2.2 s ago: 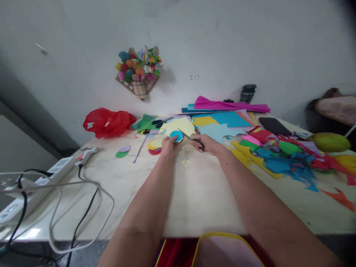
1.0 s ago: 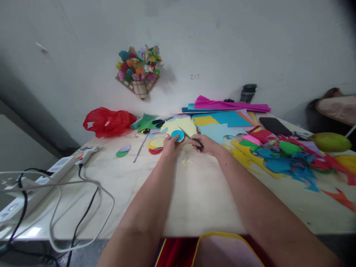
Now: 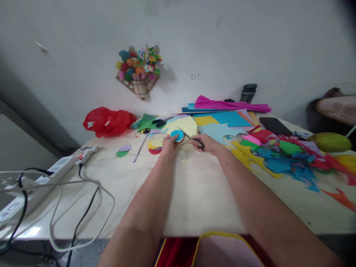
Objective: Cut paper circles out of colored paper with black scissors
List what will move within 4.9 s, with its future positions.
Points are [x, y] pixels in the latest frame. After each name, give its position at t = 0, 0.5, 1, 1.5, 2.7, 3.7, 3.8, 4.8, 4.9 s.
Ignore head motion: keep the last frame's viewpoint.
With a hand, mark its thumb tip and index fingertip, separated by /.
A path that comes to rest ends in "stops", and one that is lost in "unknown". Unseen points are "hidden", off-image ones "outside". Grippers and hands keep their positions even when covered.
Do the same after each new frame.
pale yellow paper sheet: [182, 126] [182, 126] [175, 127] [181, 127] [189, 127] stops

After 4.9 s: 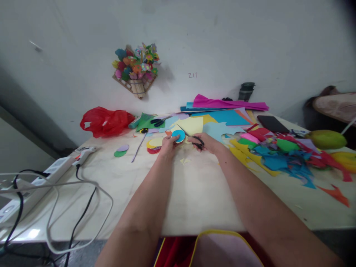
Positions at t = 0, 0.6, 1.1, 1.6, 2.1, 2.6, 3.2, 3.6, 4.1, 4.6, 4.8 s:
pale yellow paper sheet: [190, 126] [190, 127] [189, 126] [192, 128] [193, 129] [193, 130] [192, 129] [192, 129] [192, 131] [192, 133] [186, 135]
right hand: [186, 140]/[192, 143] [187, 140]/[193, 143] [187, 141]/[194, 143] [186, 140]/[192, 144] [186, 140]/[191, 144] [187, 141]/[193, 144] [187, 141]/[194, 145] [187, 142]/[194, 145] [189, 142]/[193, 145] [191, 143]/[193, 146] [194, 142]/[195, 146]

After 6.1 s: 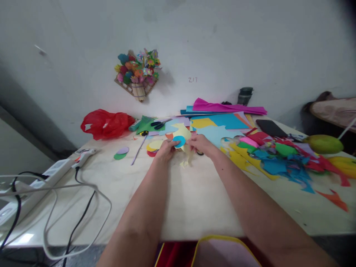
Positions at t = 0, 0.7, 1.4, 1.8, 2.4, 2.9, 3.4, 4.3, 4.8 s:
black-handled scissors: [199, 151] [199, 151] [199, 151] [199, 151] [199, 145] [204, 132] [191, 133] [191, 137] [193, 141]
blue paper circle: [179, 141] [182, 141] [185, 136] [181, 136] [172, 136] stops
pale yellow paper sheet: [185, 139] [187, 136] [192, 131] [189, 135] [184, 139] [183, 142] stops
left hand: [181, 142]/[178, 142] [186, 143]/[182, 144] [188, 133]/[185, 138] [183, 134]/[179, 140] [175, 134]/[172, 139] [174, 135]/[170, 139] [177, 136]/[173, 138] [176, 136]/[172, 139] [174, 136]/[170, 140]
right hand: [186, 142]/[190, 147] [184, 141]/[188, 145] [188, 135]/[191, 142] [189, 137]/[191, 143] [202, 150]/[201, 145] [205, 136]/[204, 132] [187, 132]/[188, 133] [185, 137]/[190, 140] [190, 138]/[192, 145]

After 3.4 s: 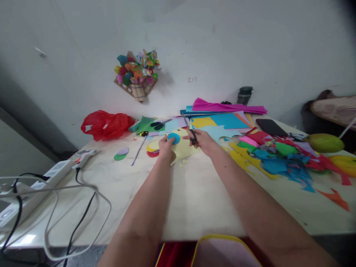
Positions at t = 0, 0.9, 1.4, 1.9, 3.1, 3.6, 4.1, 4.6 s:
black-handled scissors: [191, 133] [191, 138] [192, 141] [194, 143] [192, 143] [190, 143] [188, 140] [188, 139]
pale yellow paper sheet: [182, 144] [182, 142] [182, 142] hidden [182, 143] [183, 139] [188, 134] [188, 132]
right hand: [186, 132]/[187, 133] [184, 137]/[189, 140] [189, 138]/[192, 145] [191, 139]/[193, 147] [190, 139]/[193, 147] [186, 140]/[190, 148] [185, 139]/[187, 145] [185, 139]/[186, 144]

